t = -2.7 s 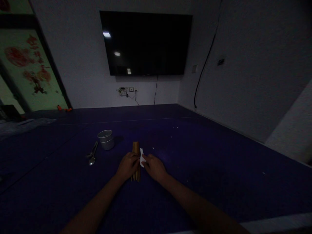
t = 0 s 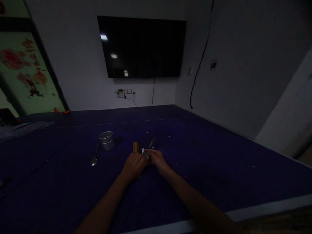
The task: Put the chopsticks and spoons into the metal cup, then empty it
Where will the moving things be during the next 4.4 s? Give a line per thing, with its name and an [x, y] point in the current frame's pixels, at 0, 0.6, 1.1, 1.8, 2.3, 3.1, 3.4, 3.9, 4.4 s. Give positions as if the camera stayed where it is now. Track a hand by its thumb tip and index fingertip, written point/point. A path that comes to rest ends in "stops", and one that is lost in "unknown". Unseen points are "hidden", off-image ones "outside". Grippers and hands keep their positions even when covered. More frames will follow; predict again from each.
metal spoon: [95, 157] [95, 157] [95, 157] [95, 157] [95, 157] [95, 157] [97, 150] [91, 150] [142, 138]
left hand: [146, 163]/[145, 161] [143, 160]/[141, 156] [142, 161]/[141, 156] [143, 162]/[142, 157] [143, 162]/[142, 158] [129, 151]/[128, 154] [99, 151]/[95, 151] [93, 157]/[90, 156] [133, 154]/[134, 144]
right hand: [147, 151]/[143, 154] [152, 150]/[149, 153] [151, 154]/[149, 157] [149, 156]/[148, 155] [148, 157]/[146, 155] [149, 156]/[147, 158] [149, 156]/[147, 158] [149, 154]/[147, 156] [145, 153]/[141, 154]

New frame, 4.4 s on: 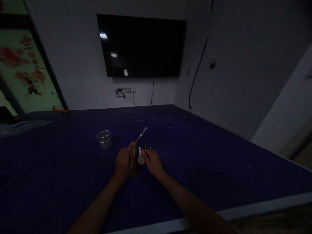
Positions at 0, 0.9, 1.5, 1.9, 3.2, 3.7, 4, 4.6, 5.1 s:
metal cup: [105, 140] [105, 140] [105, 140] [105, 140] [107, 140] [144, 149] [162, 139] [162, 141] [162, 142]
metal spoon: [139, 137] [153, 151] [152, 156] [152, 155] [151, 148] stops
left hand: [130, 153]/[131, 143] [136, 155]/[137, 150] [137, 156]/[138, 151] [136, 156]/[138, 151] [110, 146]/[111, 143] [139, 160]/[143, 155] [137, 154]/[137, 150] [129, 152]/[128, 156] [130, 152]/[128, 157]
right hand: [142, 153]/[139, 153] [155, 150]/[151, 151] [151, 153]/[151, 153] [152, 153]/[151, 152] [150, 150]/[148, 148] [143, 155]/[148, 138] [155, 144]/[166, 136] [155, 145]/[166, 138] [161, 144]/[168, 135]

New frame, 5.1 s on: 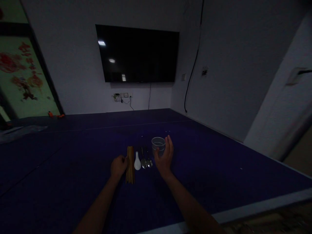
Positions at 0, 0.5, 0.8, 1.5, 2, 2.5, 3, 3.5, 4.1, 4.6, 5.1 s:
pair of wooden chopsticks: [128, 164] [128, 164] [128, 164] [128, 164] [128, 164] [126, 162] [125, 162] [125, 161] [125, 160] [122, 159] [116, 157]
left hand: [127, 157]/[125, 162] [128, 160]/[126, 165] [128, 160]/[126, 165] [129, 161]/[126, 164] [129, 161]/[126, 165] [127, 159]/[123, 164] [127, 160]/[124, 163] [127, 161]/[124, 163] [126, 161]/[124, 163] [123, 159]/[122, 161] [118, 157]/[117, 159]
right hand: [157, 149]/[164, 139] [145, 168]/[137, 169] stops

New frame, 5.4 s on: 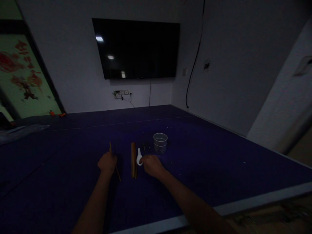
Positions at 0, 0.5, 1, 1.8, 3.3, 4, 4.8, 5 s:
pair of wooden chopsticks: [113, 160] [115, 162] [115, 140] [119, 143] [178, 137] [173, 134] [171, 132] [169, 132]
left hand: [114, 157]/[113, 159] [115, 158]/[114, 161] [117, 145]/[115, 149] [122, 147]/[121, 146] [133, 152]/[133, 146] [133, 153]/[133, 149] [134, 153]/[133, 151] [134, 153]/[133, 152]
right hand: [146, 164]/[139, 164] [146, 164]/[139, 164] [146, 164]/[139, 163] [146, 164]/[140, 163] [175, 136]/[169, 137] [167, 136]/[165, 133] [168, 136]/[165, 138] [168, 136]/[164, 139]

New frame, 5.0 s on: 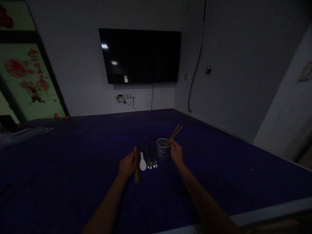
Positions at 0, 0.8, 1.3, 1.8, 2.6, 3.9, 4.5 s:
pair of wooden chopsticks: [136, 166] [136, 166] [136, 166] [136, 166] [132, 165] [132, 159] [156, 153]
left hand: [137, 158]/[136, 156] [137, 158]/[136, 156] [136, 158]/[134, 160] [136, 160]/[133, 164] [134, 161]/[130, 164] [134, 159]/[132, 162] [147, 164]/[146, 164]
right hand: [172, 141]/[167, 143] [172, 143]/[169, 140] [172, 143]/[169, 140] [166, 147]/[162, 145] [146, 163]/[148, 167] [145, 162]/[146, 166] [157, 148]/[152, 154]

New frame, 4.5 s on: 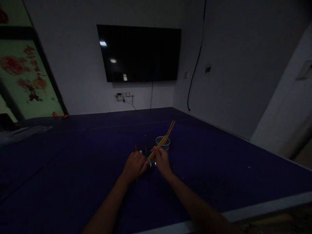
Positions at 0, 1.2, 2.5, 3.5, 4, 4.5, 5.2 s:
pair of wooden chopsticks: [155, 151] [172, 135] stops
left hand: [146, 162]/[145, 162] [137, 154]/[137, 156] [138, 159]/[134, 164] [137, 160]/[135, 163] [135, 160]/[133, 164] [135, 160]/[131, 164] [135, 160]/[131, 162]
right hand: [155, 147]/[151, 152] [169, 137]/[167, 141] [152, 161]/[148, 164] [149, 162]/[146, 166] stops

